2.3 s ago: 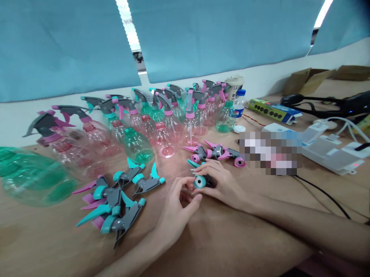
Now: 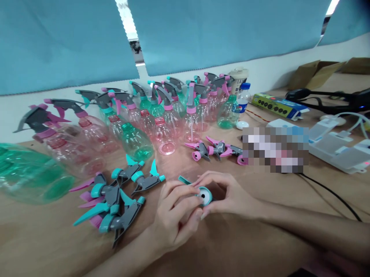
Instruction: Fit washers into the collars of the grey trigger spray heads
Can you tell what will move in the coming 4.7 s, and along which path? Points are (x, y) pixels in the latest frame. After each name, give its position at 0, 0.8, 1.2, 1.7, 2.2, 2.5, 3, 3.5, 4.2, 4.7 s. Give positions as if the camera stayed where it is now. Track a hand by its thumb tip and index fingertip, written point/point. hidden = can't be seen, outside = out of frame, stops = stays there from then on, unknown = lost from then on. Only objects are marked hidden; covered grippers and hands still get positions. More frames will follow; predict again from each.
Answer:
grey spray head with teal collar: (203, 193) (204, 196) (203, 196) (202, 197) (202, 194) (203, 198) (203, 193) (203, 185) (170, 158) (139, 191)
small white washer: (203, 196) (205, 197) (203, 197) (203, 199) (203, 195) (203, 195) (203, 196) (204, 188) (161, 163) hidden
left hand: (196, 208)/(204, 204) (197, 210)/(206, 208) (194, 204)/(200, 201) (195, 210)/(207, 206) (198, 205)/(201, 194) (196, 216)/(207, 207) (195, 203)/(200, 195) (194, 199)/(202, 189) (201, 201)/(196, 212) (195, 203)/(196, 206)
right hand: (202, 218)/(197, 194) (202, 220)/(195, 195) (201, 220)/(195, 196) (201, 222)/(196, 197) (200, 216)/(195, 195) (200, 221)/(196, 198) (200, 215)/(194, 194) (200, 207)/(196, 187) (152, 180)/(153, 161) (141, 207)/(134, 192)

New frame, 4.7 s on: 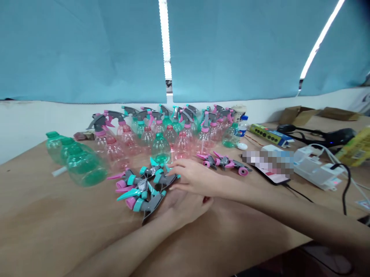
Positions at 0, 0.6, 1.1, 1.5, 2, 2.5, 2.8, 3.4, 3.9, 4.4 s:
grey spray head with teal collar: (166, 180) (173, 174) stops
grey spray head with pink collar: (239, 167) (239, 167) (240, 166) (223, 173) (208, 177) (209, 179) (210, 179) (211, 183) stops
small white washer: hidden (243, 169) (238, 167) (223, 172) (208, 177) (210, 179) (210, 179) (212, 184) (213, 184) (215, 184)
left hand: (207, 194)/(208, 199) (211, 192)/(208, 196) (211, 190)/(210, 192) (208, 187)/(210, 185) (206, 179)/(204, 173) (210, 186)/(210, 176) (211, 185)/(211, 175) (213, 186)/(210, 179) (211, 188)/(213, 184) (209, 189)/(216, 183)
right hand: (172, 187)/(167, 177) (254, 167)/(242, 165) (241, 173)/(237, 166) (224, 180)/(222, 172) (209, 183)/(208, 175) (211, 186)/(209, 177) (211, 186)/(209, 176) (211, 191)/(208, 182) (212, 191)/(208, 180) (214, 191)/(210, 181)

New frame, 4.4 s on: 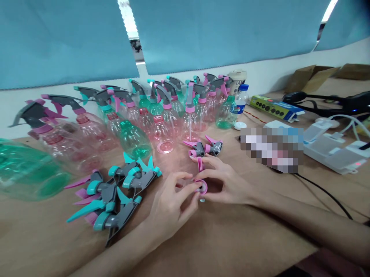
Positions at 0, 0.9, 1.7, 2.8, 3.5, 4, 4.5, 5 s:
small white washer: (201, 187) (197, 192) (188, 186) (183, 177) (198, 194) stops
left hand: (193, 194)/(202, 186) (194, 196)/(198, 196) (181, 185)/(187, 188) (179, 177)/(184, 178) (196, 191)/(196, 193) (199, 215)/(202, 203) (202, 214)/(203, 200) (202, 205)/(202, 193)
right hand: (200, 196)/(195, 183) (199, 203)/(195, 191) (198, 205)/(194, 188) (198, 200)/(194, 184) (198, 206)/(193, 189) stops

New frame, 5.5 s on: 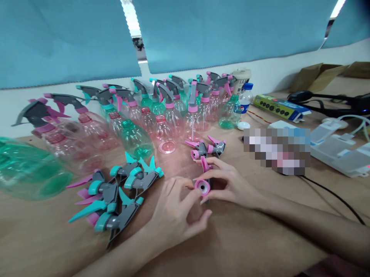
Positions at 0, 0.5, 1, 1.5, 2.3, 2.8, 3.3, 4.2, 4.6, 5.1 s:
grey spray head with pink collar: (203, 184) (204, 184) (204, 186) (203, 187) (202, 181) (162, 170) (102, 198) (108, 193) stops
grey spray head with pink collar: (199, 150) (199, 150) (199, 150) (199, 150) (199, 150) (199, 150) (199, 150) (197, 153) (194, 163) (195, 180)
small white washer: (203, 187) (204, 187) (204, 189) (203, 190) (201, 185) (150, 175) hidden hidden hidden hidden
small white washer: hidden hidden hidden hidden hidden hidden hidden hidden (192, 164) (193, 183)
left hand: (204, 209)/(203, 195) (203, 206)/(202, 186) (204, 210)/(208, 194) (203, 211)/(207, 198) (192, 196)/(193, 190) (198, 206)/(195, 214) (199, 206)/(197, 211) (185, 190)/(188, 187) (185, 187)/(185, 177) (194, 196)/(195, 187)
right hand: (202, 200)/(197, 186) (203, 201)/(198, 183) (203, 202)/(198, 186) (202, 203)/(197, 187) (200, 196)/(197, 182) (145, 192)/(154, 176) (80, 213)/(102, 192) (195, 163)/(190, 152) (191, 171)/(190, 162) (190, 192)/(194, 180)

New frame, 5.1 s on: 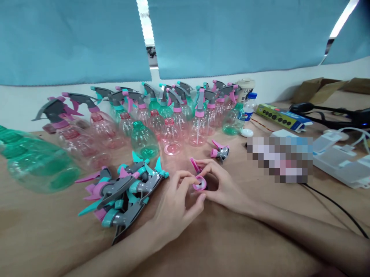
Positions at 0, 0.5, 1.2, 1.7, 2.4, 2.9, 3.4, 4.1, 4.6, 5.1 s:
grey spray head with pink collar: (200, 181) (201, 183) (200, 184) (202, 188) (203, 174) (204, 174) (204, 175) (202, 182) (201, 186) (202, 185)
small white washer: (199, 184) (201, 187) (200, 186) (199, 191) (192, 185) (187, 177) (189, 178) (199, 186) (200, 189) (202, 188)
left hand: (199, 196)/(201, 187) (200, 196)/(204, 184) (199, 196)/(202, 189) (194, 188)/(198, 195) (188, 182)/(194, 179) (186, 178)/(187, 186) (188, 178)/(191, 177) (195, 186)/(194, 186) (198, 196)/(201, 195) (203, 205)/(204, 194)
right hand: (196, 192)/(200, 181) (199, 195)/(202, 184) (198, 194)/(202, 184) (196, 203)/(202, 189) (199, 185)/(199, 169) (198, 187)/(200, 166) (198, 189)/(199, 168) (197, 197)/(195, 179) (197, 201)/(196, 186) (198, 200)/(197, 183)

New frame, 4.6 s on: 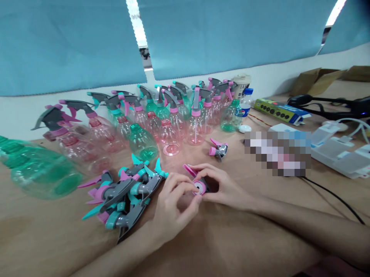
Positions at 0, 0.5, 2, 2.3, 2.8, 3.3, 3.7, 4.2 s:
grey spray head with pink collar: (201, 185) (201, 184) (202, 184) (203, 183) (202, 183) (201, 185) (201, 184) (189, 170)
small white washer: (199, 188) (201, 187) (202, 187) (203, 186) (201, 186) (200, 187) (201, 186) (187, 171)
left hand: (197, 195)/(200, 194) (202, 203)/(203, 193) (200, 198)/(202, 195) (203, 201)/(204, 195) (199, 195)/(197, 187) (201, 198)/(199, 190) (200, 198)/(198, 188) (217, 235)/(208, 236)
right hand: (197, 200)/(195, 185) (198, 198)/(196, 183) (199, 198)/(196, 183) (199, 199)/(196, 183) (199, 197)/(196, 184) (199, 199)/(195, 186) (199, 198)/(195, 184) (180, 188)/(179, 172)

